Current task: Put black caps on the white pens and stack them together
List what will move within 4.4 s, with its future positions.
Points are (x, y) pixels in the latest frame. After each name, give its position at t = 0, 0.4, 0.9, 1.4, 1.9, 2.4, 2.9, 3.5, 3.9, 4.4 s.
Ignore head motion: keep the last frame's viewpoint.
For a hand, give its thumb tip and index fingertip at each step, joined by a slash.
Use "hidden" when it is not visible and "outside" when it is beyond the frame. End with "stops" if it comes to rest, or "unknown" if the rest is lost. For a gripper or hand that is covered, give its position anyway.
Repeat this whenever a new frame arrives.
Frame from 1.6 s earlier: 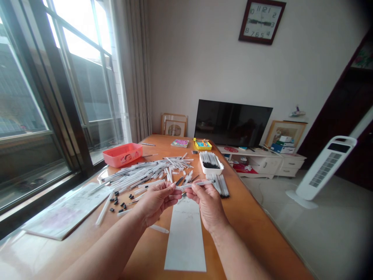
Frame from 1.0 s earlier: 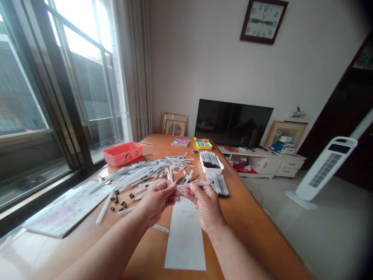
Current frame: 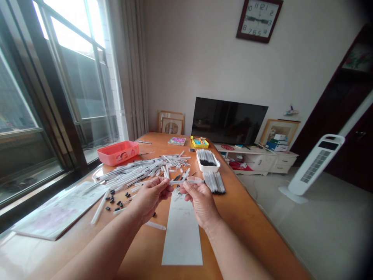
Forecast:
white pen: (186, 182) (180, 182) (223, 178) (220, 180) (220, 182) (220, 182) hidden hidden hidden hidden
white pen: hidden hidden hidden hidden hidden hidden hidden (175, 186) (184, 183) (185, 183)
left hand: (170, 179)/(170, 185) (165, 176)/(166, 177) (159, 173)/(157, 175) (157, 172)/(155, 175) (152, 171)/(151, 174) (142, 176)/(141, 177) (140, 193)/(141, 193) (165, 192)/(164, 194) (145, 189)/(143, 192) (142, 193)/(140, 196)
right hand: (188, 182)/(188, 180) (198, 181)/(198, 183) (229, 181)/(228, 182) (225, 185)/(224, 184) (225, 184)/(223, 183) (224, 181)/(224, 179) (214, 179)/(212, 179) (183, 186)/(182, 184) (198, 179)/(198, 183) (199, 179)/(199, 183)

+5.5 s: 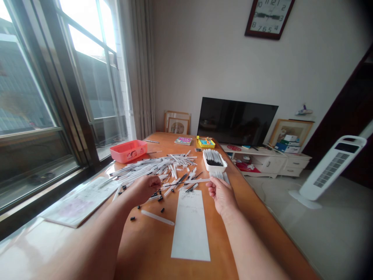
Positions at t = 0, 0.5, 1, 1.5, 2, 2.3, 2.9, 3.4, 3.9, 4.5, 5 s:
white pen: (198, 181) (197, 183) (180, 190) (183, 192) (186, 185) (186, 184) (180, 188) (178, 189) (178, 190) (179, 189) (178, 186)
small black pen cap: (163, 210) (163, 210) (163, 210) (163, 210) (163, 210) (163, 199) (163, 175) (166, 179) (166, 181) (168, 181) (167, 177)
left hand: (160, 188)/(159, 190) (161, 188)/(160, 191) (164, 185)/(164, 185) (171, 180)/(175, 175) (163, 203)/(163, 204) (163, 212)/(164, 211) (165, 176)/(165, 176) (167, 178)/(167, 178) (168, 178)/(167, 180) (170, 179)/(169, 179) (167, 174)/(167, 177)
right hand: (210, 177)/(212, 182) (210, 178)/(211, 183) (190, 193)/(190, 192) (186, 201)/(185, 200) (190, 196)/(188, 195) (191, 196)/(189, 195) (188, 198)/(183, 195) (188, 199)/(181, 196) (187, 199)/(181, 196) (187, 198)/(183, 197) (187, 194)/(185, 194)

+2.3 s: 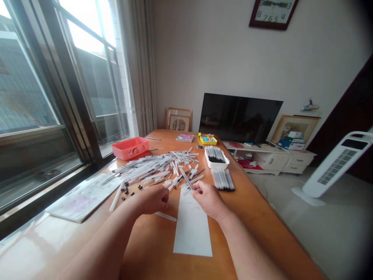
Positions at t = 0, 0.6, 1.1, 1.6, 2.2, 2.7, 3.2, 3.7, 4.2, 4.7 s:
white pen: (187, 180) (181, 185) (180, 186) (179, 186) (181, 186) (180, 183) stops
small black pen cap: (164, 195) (164, 172) (167, 176) (167, 178) (169, 178) (168, 173) (168, 174) (169, 173) stops
left hand: (165, 208)/(166, 207) (166, 173)/(166, 173) (169, 175)/(168, 175) (170, 175)/(169, 176) (171, 176)/(170, 176) (169, 171)/(168, 174) (167, 168)/(166, 175) (169, 169)/(169, 172) stops
right hand: (192, 193)/(190, 192) (190, 195)/(184, 192) (189, 196)/(183, 193) (189, 196)/(183, 192) (189, 194)/(185, 193) (189, 191)/(186, 191) (187, 187)/(185, 196) (187, 186)/(186, 197) (186, 189)/(188, 190) (187, 187)/(188, 192)

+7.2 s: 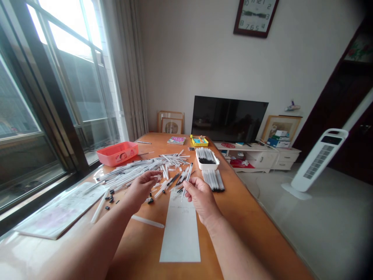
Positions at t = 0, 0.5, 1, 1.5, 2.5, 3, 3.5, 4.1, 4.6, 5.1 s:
white pen: (187, 182) (189, 179) (189, 180) (188, 181) (183, 181) (181, 181) (222, 175) (220, 178) (220, 179) hidden
left hand: (161, 178)/(161, 175) (167, 182)/(166, 180) (174, 185)/(174, 187) (174, 189)/(175, 191) (166, 186)/(167, 189) (166, 185)/(169, 180) (161, 181)/(163, 176) (161, 181)/(163, 179) (159, 179)/(160, 178) (138, 178)/(140, 177)
right hand: (186, 181)/(187, 184) (189, 178)/(190, 178) (187, 179)/(188, 179) (187, 179)/(189, 180) (200, 173)/(199, 177) (202, 177)/(202, 180) (229, 178)/(230, 179) (223, 184)/(223, 183) (226, 183)/(225, 181) (215, 177)/(213, 178)

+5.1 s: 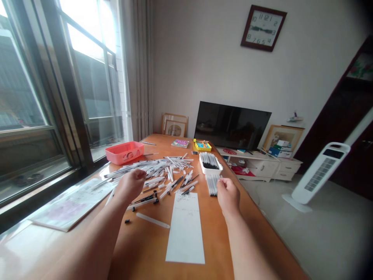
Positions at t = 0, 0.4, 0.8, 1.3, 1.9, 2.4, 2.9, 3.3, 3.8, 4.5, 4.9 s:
thin pen refill: hidden hidden hidden hidden (177, 188) (188, 188) (196, 183) (199, 181) (199, 182) hidden hidden
left hand: (147, 177)/(147, 176) (145, 191)/(146, 191) (145, 188)/(145, 191) (144, 185)/(145, 187) (173, 191)/(171, 189) (151, 177)/(149, 179) (146, 184)/(147, 186) (173, 192)/(171, 194) (176, 194)/(174, 196) (181, 192)/(178, 194) (179, 190)/(179, 191)
right hand: (220, 182)/(218, 182) (214, 182)/(211, 184) (212, 182)/(210, 186) (209, 182)/(208, 186) (185, 196)/(179, 187) (195, 186)/(191, 187) (198, 182)/(195, 184) (209, 175)/(205, 179) (207, 176)/(203, 179) (199, 178)/(192, 182) (189, 186)/(186, 191)

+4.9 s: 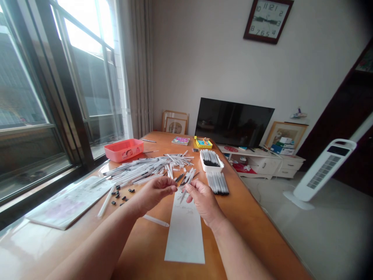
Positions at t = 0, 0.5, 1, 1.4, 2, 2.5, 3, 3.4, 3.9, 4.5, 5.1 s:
white pen: (187, 186) (184, 183) (182, 184) (178, 187) (176, 189) (175, 191) stops
small black pen cap: hidden hidden (161, 183) (165, 177) (168, 181) (168, 184) (168, 186) (168, 183) (169, 181) (171, 184) (172, 186)
left hand: (178, 188)/(178, 189) (155, 189)/(157, 188) (160, 186)/(160, 186) (165, 177)/(165, 177) (167, 179)/(168, 182) (169, 183)/(168, 185) (170, 184)/(168, 187) (171, 181)/(167, 188) (170, 180)/(172, 182) (168, 176)/(171, 180) (170, 179)/(169, 183)
right hand: (188, 184)/(185, 190) (187, 190)/(183, 187) (185, 192)/(181, 189) (182, 194)/(178, 193) (181, 197)/(176, 198) (181, 199)/(177, 203) (179, 200)/(175, 205) (179, 199)/(175, 201) (179, 196)/(181, 209) stops

